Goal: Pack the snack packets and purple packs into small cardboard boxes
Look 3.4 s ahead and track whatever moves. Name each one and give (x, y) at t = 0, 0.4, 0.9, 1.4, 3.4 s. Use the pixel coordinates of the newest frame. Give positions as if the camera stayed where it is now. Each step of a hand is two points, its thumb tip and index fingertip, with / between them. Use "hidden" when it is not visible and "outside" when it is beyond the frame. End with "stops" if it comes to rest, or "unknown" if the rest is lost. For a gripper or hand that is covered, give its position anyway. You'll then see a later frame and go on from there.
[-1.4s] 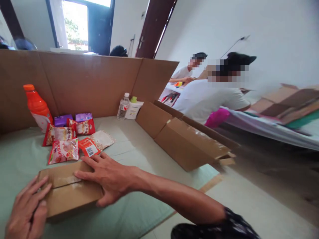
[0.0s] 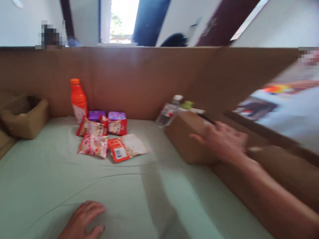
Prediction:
small taped cardboard box: (197, 137) (187, 142) stops
small cardboard box with notched flaps: (26, 116) (26, 116) (35, 134) (51, 203) (85, 195)
left hand: (98, 225)/(106, 212) (48, 145)/(47, 135) (24, 137)/(29, 133) outside (60, 234)/(47, 212)
right hand: (195, 132)/(205, 129) (125, 185)/(121, 176) (124, 184)/(120, 174) (108, 213)/(102, 188) unknown

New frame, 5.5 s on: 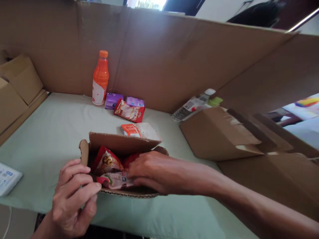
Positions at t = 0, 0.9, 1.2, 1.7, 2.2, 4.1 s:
small cardboard box with notched flaps: (120, 167) (132, 164) (135, 172) (138, 171) (141, 179) (170, 185)
pink snack packet: (116, 180) (132, 178) (132, 178) (132, 178) (132, 178) hidden
left hand: (89, 189)/(102, 189) (94, 186)/(99, 186) (96, 196)/(98, 196) (91, 188)/(100, 191) (101, 205)/(99, 201) (128, 169)/(137, 163)
right hand: (131, 179)/(133, 185) (153, 206)/(151, 166) (160, 193)/(161, 194) (178, 197)/(180, 185) (162, 232)/(156, 182) (169, 224)/(155, 170)

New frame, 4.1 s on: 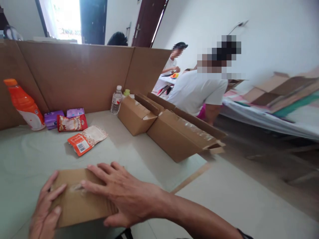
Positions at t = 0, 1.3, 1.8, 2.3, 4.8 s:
small cardboard box with notched flaps: (82, 196) (149, 154) stops
long small cardboard box: hidden outside outside outside (33, 202)
orange and white snack pouch: (87, 140) (87, 140) (66, 150) (63, 149) (68, 100)
left hand: (65, 197)/(73, 184) (88, 229)/(95, 204) outside outside (4, 237)/(17, 227)
right hand: (104, 229)/(81, 184) (128, 153)/(126, 142) (79, 158)/(77, 153) (77, 157)/(75, 154) (82, 108)/(84, 110)

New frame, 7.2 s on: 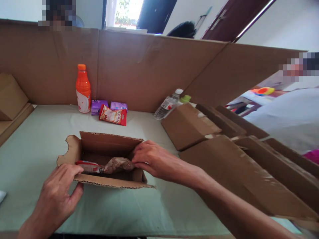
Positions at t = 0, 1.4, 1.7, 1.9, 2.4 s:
long small cardboard box: (107, 163) (116, 161) (113, 160) (115, 161) (106, 153)
left hand: (76, 177)/(85, 172) (84, 164)/(83, 151) (86, 164)/(86, 153) (84, 165)/(83, 146) (83, 163)/(90, 149)

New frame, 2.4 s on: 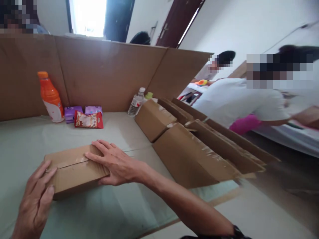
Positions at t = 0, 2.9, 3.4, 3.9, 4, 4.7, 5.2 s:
long small cardboard box: (76, 169) (138, 127) stops
small brown cardboard box: hidden (77, 176) (71, 174) (66, 175) (64, 175) (63, 180) (61, 174)
red and white snack packet: (89, 120) (89, 120) (89, 120) (87, 124) (89, 115) (50, 185) (56, 184)
left hand: (52, 187)/(58, 169) (21, 226)/(30, 226) unknown
right hand: (100, 185)/(86, 155) (106, 192)/(104, 168) (107, 153)/(103, 145) (87, 120)/(89, 120) (92, 112)/(94, 115) (76, 173)/(76, 179) (103, 185)/(95, 159)

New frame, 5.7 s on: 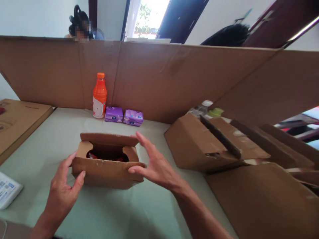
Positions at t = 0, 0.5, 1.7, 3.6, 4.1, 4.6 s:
small brown cardboard box: (107, 163) (108, 162) (250, 208) (247, 210) (251, 212) (246, 206)
red and white snack packet: (106, 157) hidden hidden hidden hidden outside
left hand: (81, 169)/(76, 152) (81, 165)/(83, 152) (234, 201)/(202, 177) outside/(204, 217) outside/(227, 203) outside/(215, 201)
right hand: (129, 170)/(135, 137) (129, 162)/(128, 146) outside (298, 226)/(270, 213) unknown

